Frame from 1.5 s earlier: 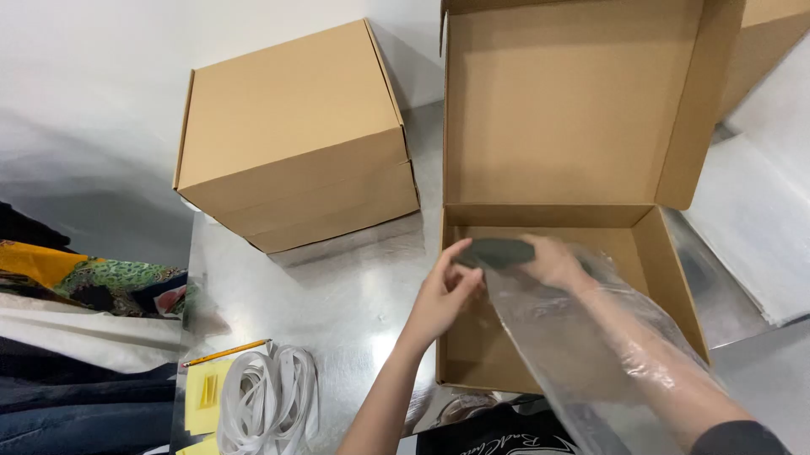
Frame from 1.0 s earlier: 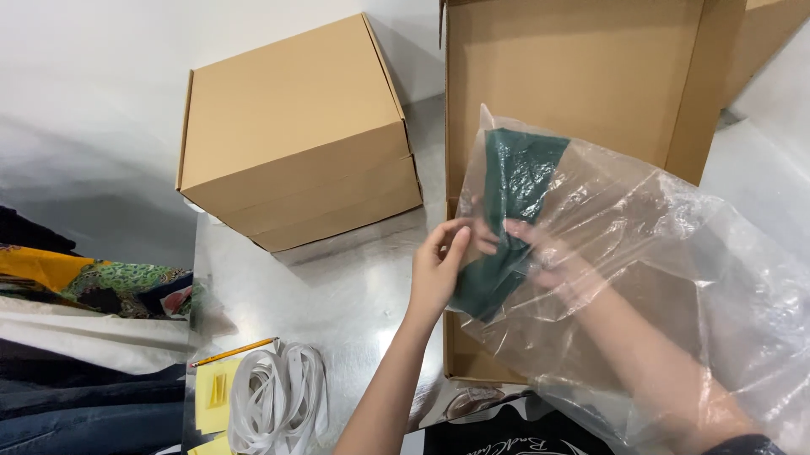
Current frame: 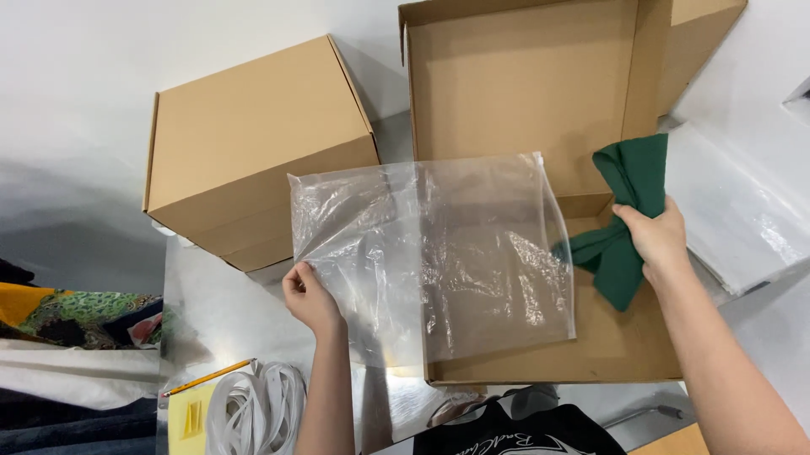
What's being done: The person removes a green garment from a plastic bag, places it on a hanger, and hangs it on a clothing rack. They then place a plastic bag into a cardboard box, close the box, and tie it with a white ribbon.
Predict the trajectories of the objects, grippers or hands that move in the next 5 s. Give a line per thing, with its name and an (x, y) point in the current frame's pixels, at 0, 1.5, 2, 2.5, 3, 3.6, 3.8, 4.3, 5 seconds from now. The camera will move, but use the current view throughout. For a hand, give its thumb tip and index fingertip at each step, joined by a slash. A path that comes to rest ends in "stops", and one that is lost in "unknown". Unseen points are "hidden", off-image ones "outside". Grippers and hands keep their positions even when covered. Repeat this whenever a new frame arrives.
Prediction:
dark green garment: (626, 225) outside outside outside outside outside outside outside outside
clear plastic zip bag: (433, 259) (446, 242) stops
left hand: (301, 267)/(310, 268) outside outside outside outside outside outside outside outside
right hand: (618, 205)/(633, 197) outside outside outside outside outside outside outside outside

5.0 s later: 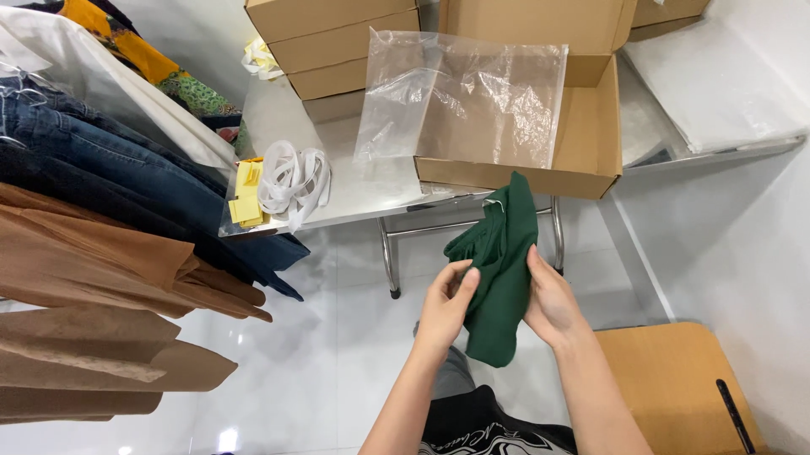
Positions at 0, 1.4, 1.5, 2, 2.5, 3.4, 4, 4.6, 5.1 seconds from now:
dark green garment: (499, 268) (473, 280) (470, 281) (386, 305) (255, 376) outside outside outside (139, 421)
silver wire hanger: hidden hidden hidden hidden outside outside outside outside (181, 322)
left hand: (474, 272)/(476, 265) (473, 266)/(480, 255) (466, 261)/(472, 253) (338, 309)/(341, 310) (98, 425)/(108, 417) outside outside outside/(7, 412) (114, 350)/(127, 346)
right hand: (531, 247)/(505, 239) (472, 263)/(468, 246) (474, 264)/(467, 250) (424, 262)/(409, 251) (301, 264)/(286, 263) outside outside (69, 294)/(81, 299) (258, 307)/(248, 296)

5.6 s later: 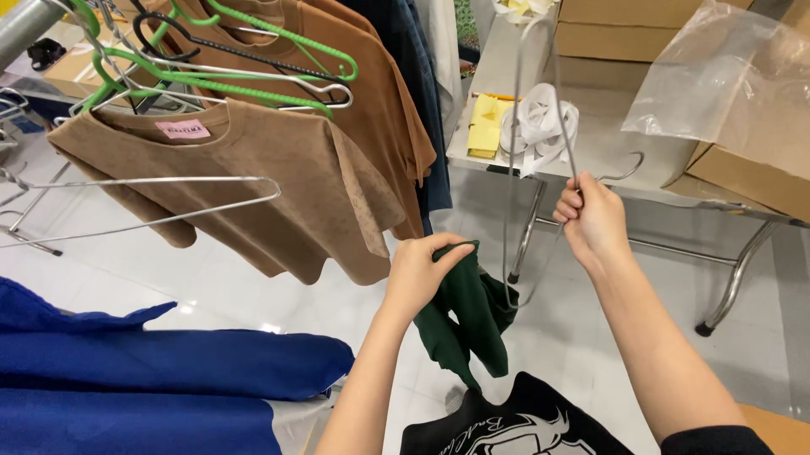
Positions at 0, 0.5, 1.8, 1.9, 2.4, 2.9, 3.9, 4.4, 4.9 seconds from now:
dark green garment: (466, 310) (421, 315) (430, 280) (429, 278) (400, 273) (337, 232) (266, 206) (380, 202) hidden
silver wire hanger: (538, 177) (485, 199) (457, 225) (444, 226) (391, 220) (284, 152) (158, 125) hidden hidden
left hand: (468, 249)/(471, 245) (431, 262)/(435, 256) (359, 270)/(358, 268) (360, 271)/(359, 268) (317, 256)/(320, 254) (251, 218)/(184, 196) (386, 254)/(393, 244) (585, 245)/(593, 245) (807, 204)/outside
right hand: (581, 173)/(571, 184) (516, 200)/(505, 213) (449, 201)/(461, 221) (436, 205)/(448, 220) (414, 217)/(406, 187) (397, 132)/(392, 127) (407, 200)/(404, 190) (737, 223)/(729, 222) outside

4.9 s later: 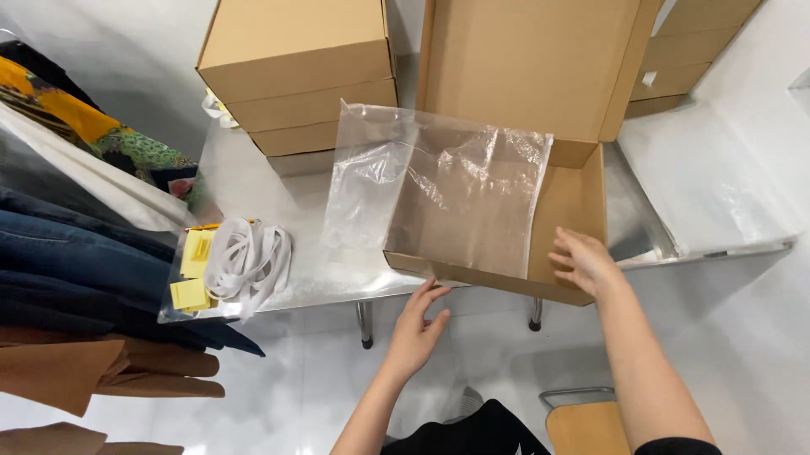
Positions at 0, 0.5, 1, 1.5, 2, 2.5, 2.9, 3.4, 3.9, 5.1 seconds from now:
clear plastic zip bag: (437, 190) (439, 183) (478, 186) (496, 234) (494, 252) (494, 277) (502, 267) (500, 268) (508, 270) (493, 283)
left hand: (445, 312)/(451, 290) (467, 273)/(478, 273) (447, 232)/(449, 227) (348, 281)/(358, 268) (364, 255)/(376, 261) (362, 284)/(369, 288) (366, 283)/(368, 291) (356, 261)/(363, 266) (353, 261)/(329, 249) (474, 196)/(474, 207)
right hand: (556, 230)/(563, 233) (498, 231)/(502, 235) (568, 218)/(568, 212) (619, 270)/(615, 269) (627, 253)/(620, 257) (625, 261)/(621, 261) (631, 267)/(629, 258) (620, 248)/(618, 250) (604, 227)/(602, 223) (487, 199)/(486, 207)

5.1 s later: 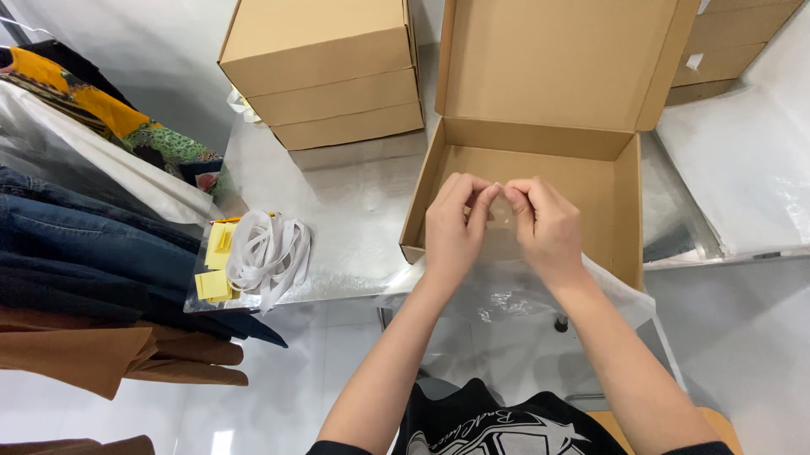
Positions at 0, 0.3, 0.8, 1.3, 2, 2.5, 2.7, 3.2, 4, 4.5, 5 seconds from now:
clear plastic zip bag: (513, 278) (467, 238) (416, 240) (484, 234) (479, 238) (493, 246) (472, 233) (443, 149) (442, 202) (525, 185) (760, 191)
left hand: (495, 186)/(494, 198) (363, 156)/(371, 164) (317, 149)/(324, 156) (373, 216)/(346, 206) (383, 242)/(390, 240) (364, 226)/(369, 228) (343, 195)/(350, 209) (331, 110)/(338, 106) (360, 187)/(356, 184) (428, 157)/(438, 139) (641, 137)/(670, 118)
right hand: (509, 189)/(507, 198) (556, 207)/(560, 211) (498, 235)/(506, 231) (552, 181)/(554, 182) (571, 261)/(562, 263) (614, 209)/(612, 202) (605, 170)/(607, 176) (527, 120)/(544, 88) (512, 193)/(520, 211) (627, 224)/(626, 221) outside

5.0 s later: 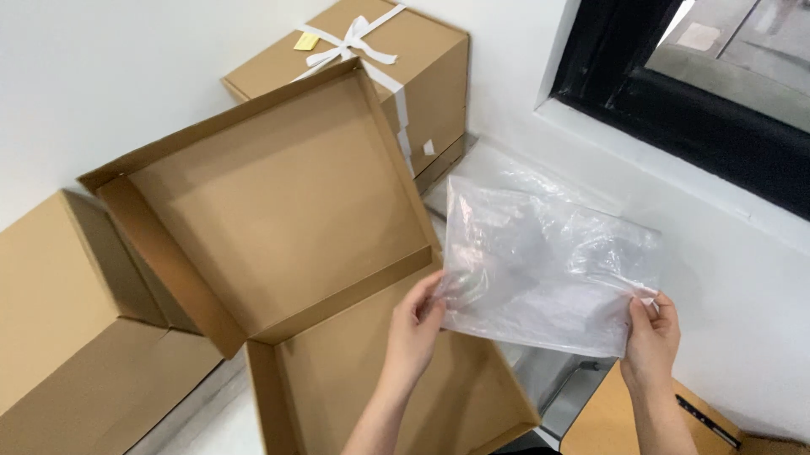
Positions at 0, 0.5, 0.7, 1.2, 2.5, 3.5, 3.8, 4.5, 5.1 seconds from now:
clear plastic zip bag: (551, 268) (536, 208) (527, 205) stops
cardboard box with hinged lid: (335, 303) (335, 303) (335, 303) (335, 303) (363, 314) (396, 332) (409, 355) (393, 366) (417, 372)
left hand: (439, 305)/(449, 272) (519, 218)/(474, 220) (516, 227)/(476, 231) (517, 229)/(478, 231) outside outside outside/(283, 453) outside outside
right hand: (634, 302)/(644, 288) (586, 248)/(601, 240) (572, 242)/(583, 234) (577, 250)/(606, 232) (385, 201)/(374, 180) (500, 320)/(497, 320) (547, 405)/(539, 387) (508, 366)/(508, 334) (536, 387)/(541, 368)

